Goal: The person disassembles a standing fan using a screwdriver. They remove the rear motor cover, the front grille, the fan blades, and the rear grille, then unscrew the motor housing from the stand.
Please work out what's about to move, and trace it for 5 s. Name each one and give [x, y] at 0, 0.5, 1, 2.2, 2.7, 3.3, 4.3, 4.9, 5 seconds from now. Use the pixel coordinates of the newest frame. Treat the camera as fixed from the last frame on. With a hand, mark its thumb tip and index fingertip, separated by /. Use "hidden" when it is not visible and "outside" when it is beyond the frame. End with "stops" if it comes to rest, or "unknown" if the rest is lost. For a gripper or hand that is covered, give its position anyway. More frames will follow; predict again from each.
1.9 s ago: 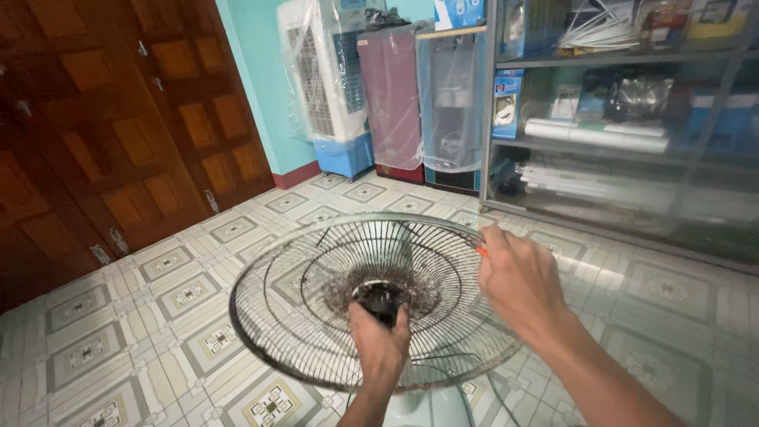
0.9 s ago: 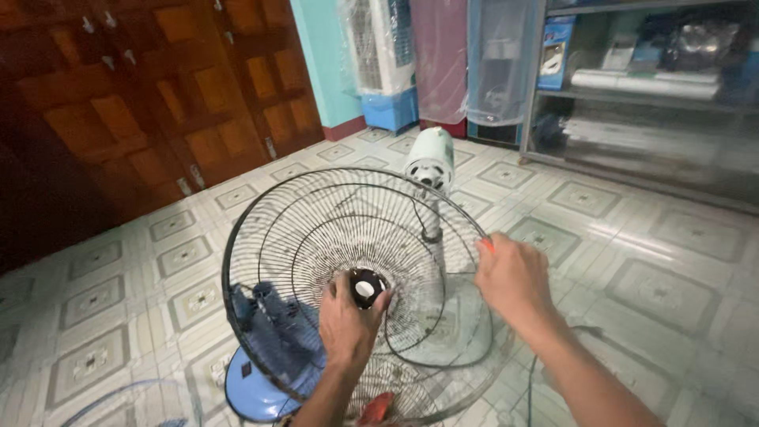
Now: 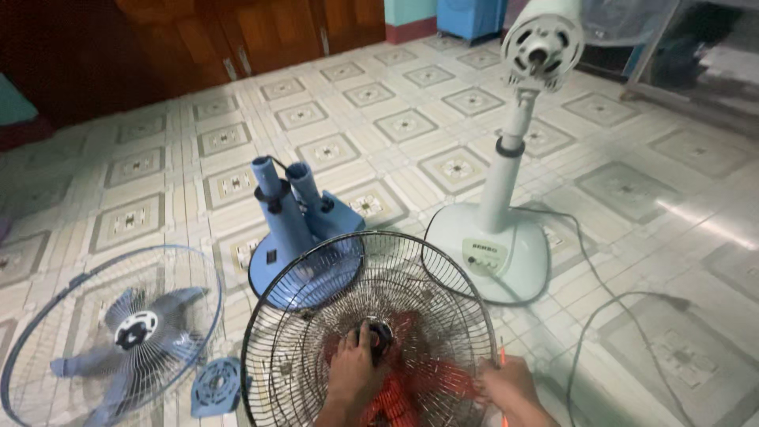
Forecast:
black wire fan grille: [372, 337] [369, 335] [375, 301] hidden hidden hidden hidden hidden hidden
orange screwdriver: [503, 365] [484, 375] hidden [596, 140] [602, 93] [596, 62] stops
left hand: [393, 358]/[360, 322] [386, 374]/[360, 326] [394, 336]/[366, 291] [539, 53]/[528, 100] [544, 48]/[518, 71] [565, 49]/[570, 75] [563, 42]/[580, 66] [578, 52]/[579, 79] [581, 48]/[583, 76]
right hand: [483, 362]/[486, 374] [466, 360]/[479, 370] [477, 307]/[493, 297] [586, 113]/[579, 104] [592, 83]/[573, 74] [602, 68]/[585, 66] [601, 65]/[583, 63] [606, 67]/[597, 63] [604, 65]/[593, 59]

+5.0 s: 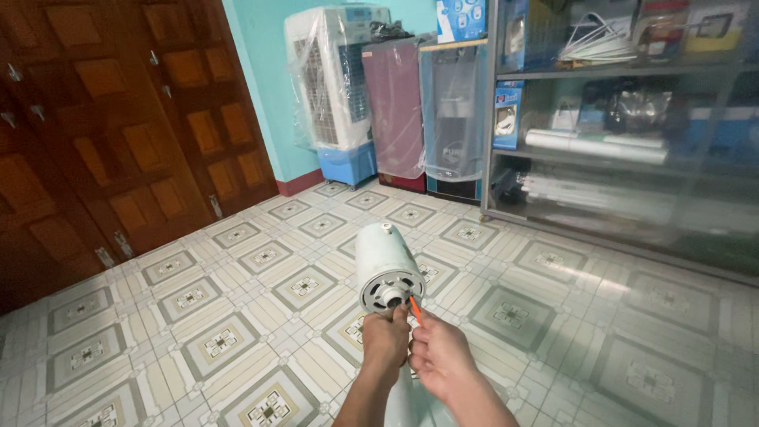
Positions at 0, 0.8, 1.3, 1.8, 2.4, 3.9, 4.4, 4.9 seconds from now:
orange screwdriver: [416, 312] [423, 322] [420, 339] [423, 339] [415, 341] [425, 347] stops
left hand: [403, 305]/[411, 324] [401, 307]/[410, 317] [409, 308]/[418, 317] [412, 308]/[418, 321] [409, 306]/[418, 321] [406, 297]/[413, 303] [404, 302]/[404, 314] [400, 300]/[415, 312]
right hand: [423, 316]/[413, 312] [421, 333]/[434, 330] [430, 335]/[414, 344] [427, 331]/[417, 345] [424, 337]/[408, 349] [413, 325]/[414, 341] [418, 325]/[415, 342] [418, 332]/[414, 341]

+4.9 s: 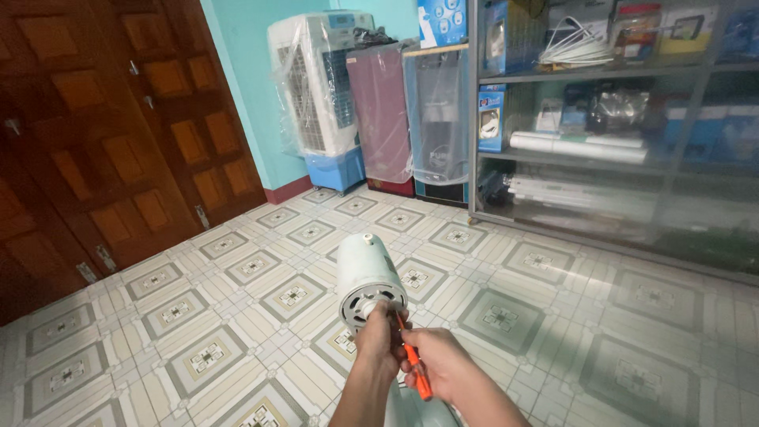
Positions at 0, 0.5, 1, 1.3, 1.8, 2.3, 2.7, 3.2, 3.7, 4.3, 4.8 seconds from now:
orange screwdriver: [412, 355] [414, 354] [386, 313] [386, 316] [388, 327] [392, 325] [389, 320] [388, 319] [385, 326] [382, 334] [375, 334]
left hand: [387, 303]/[403, 315] [394, 322]/[403, 328] [371, 296]/[378, 307] [378, 293]/[377, 290] [378, 298]/[379, 294] [380, 293]/[381, 309] [377, 294]/[389, 323] [377, 299]/[395, 309] [382, 306]/[381, 331] [375, 297]/[377, 318] [372, 292]/[373, 321]
right hand: [406, 335]/[402, 345] [426, 369]/[419, 380] [389, 327]/[380, 318] [387, 322]/[379, 313] [386, 334]/[383, 307] [398, 325]/[384, 326] [396, 320]/[382, 321] [383, 334]/[391, 335] [384, 364]/[383, 337] [376, 351]/[371, 352] [377, 341]/[373, 352]

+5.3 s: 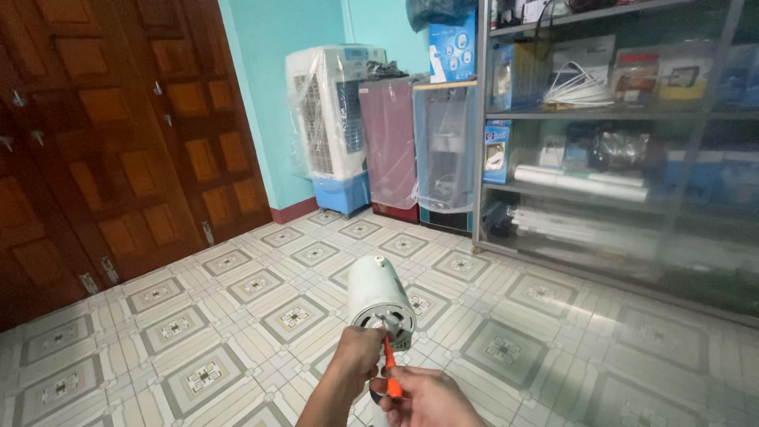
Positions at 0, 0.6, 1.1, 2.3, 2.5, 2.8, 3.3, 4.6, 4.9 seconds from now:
orange screwdriver: [390, 363] [388, 361] [388, 359] [395, 360] [395, 367] [396, 361] [398, 376] [383, 360] [386, 362]
left hand: [383, 329]/[389, 343] [383, 326]/[393, 339] [382, 324]/[395, 339] [384, 314]/[379, 328] [383, 311]/[380, 326] [379, 309]/[387, 323] [348, 323]/[354, 330] [363, 323]/[366, 332] [359, 298]/[366, 339]
right hand: [396, 368]/[385, 374] [394, 362]/[380, 372] [393, 364]/[379, 373] [397, 366]/[387, 372] [396, 372]/[385, 374] [395, 370]/[386, 376] [406, 391]/[393, 391] [389, 372]/[373, 371] [390, 359]/[382, 365]

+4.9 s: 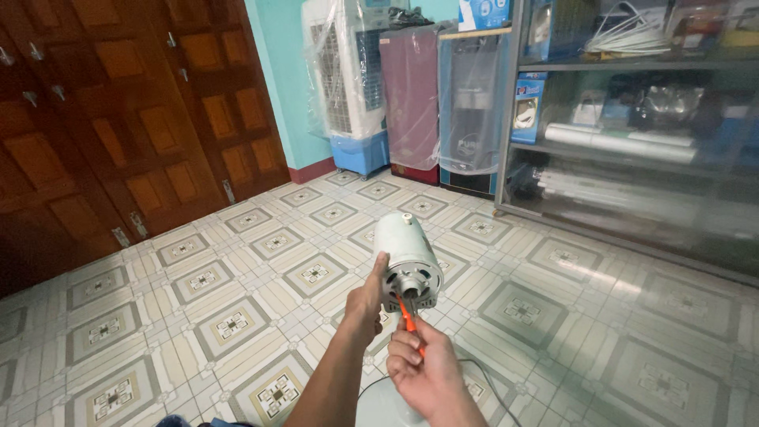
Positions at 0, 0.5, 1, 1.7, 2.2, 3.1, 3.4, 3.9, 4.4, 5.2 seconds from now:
orange screwdriver: [409, 321] [401, 309] [399, 314] [388, 333] [397, 322] [398, 327] stops
left hand: [381, 256]/[387, 297] [380, 257]/[390, 299] [379, 264]/[396, 298] [398, 297]/[402, 308] [393, 292]/[402, 307] [393, 285]/[395, 300] [393, 283]/[390, 297] stops
right hand: [413, 318]/[405, 324] [410, 316]/[397, 329] [392, 330]/[402, 333] [412, 330]/[406, 338] [388, 331]/[389, 342] [391, 332]/[387, 338] [402, 331]/[388, 332] [389, 332]/[394, 340] [391, 336]/[392, 342] [402, 334]/[394, 341]

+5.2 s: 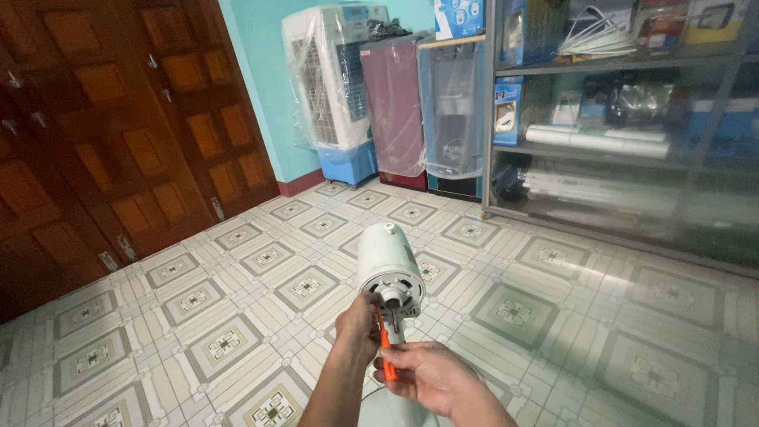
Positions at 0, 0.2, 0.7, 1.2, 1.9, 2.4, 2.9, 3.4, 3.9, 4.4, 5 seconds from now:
orange screwdriver: [384, 342] [381, 349] [389, 346] [391, 350] [400, 353] [399, 351] [397, 349] [399, 347] [395, 339] [395, 326] [394, 324]
left hand: [375, 296]/[373, 307] [367, 297]/[373, 308] [378, 302]/[379, 314] [379, 301]/[380, 312] [364, 330]/[377, 325] [393, 330]/[392, 317] [391, 324]/[392, 312] [379, 330]/[386, 303] [383, 314]/[382, 294] [378, 302]/[381, 285] [380, 300]/[382, 283]
right hand: [386, 350]/[378, 357] [387, 359]/[380, 367] [388, 356]/[382, 367] [396, 361]/[385, 367] [404, 366]/[394, 372] [403, 362]/[390, 369] [403, 358]/[389, 363] [405, 355]/[392, 358] [400, 349]/[389, 352] [396, 337]/[385, 343] [397, 337]/[388, 340]

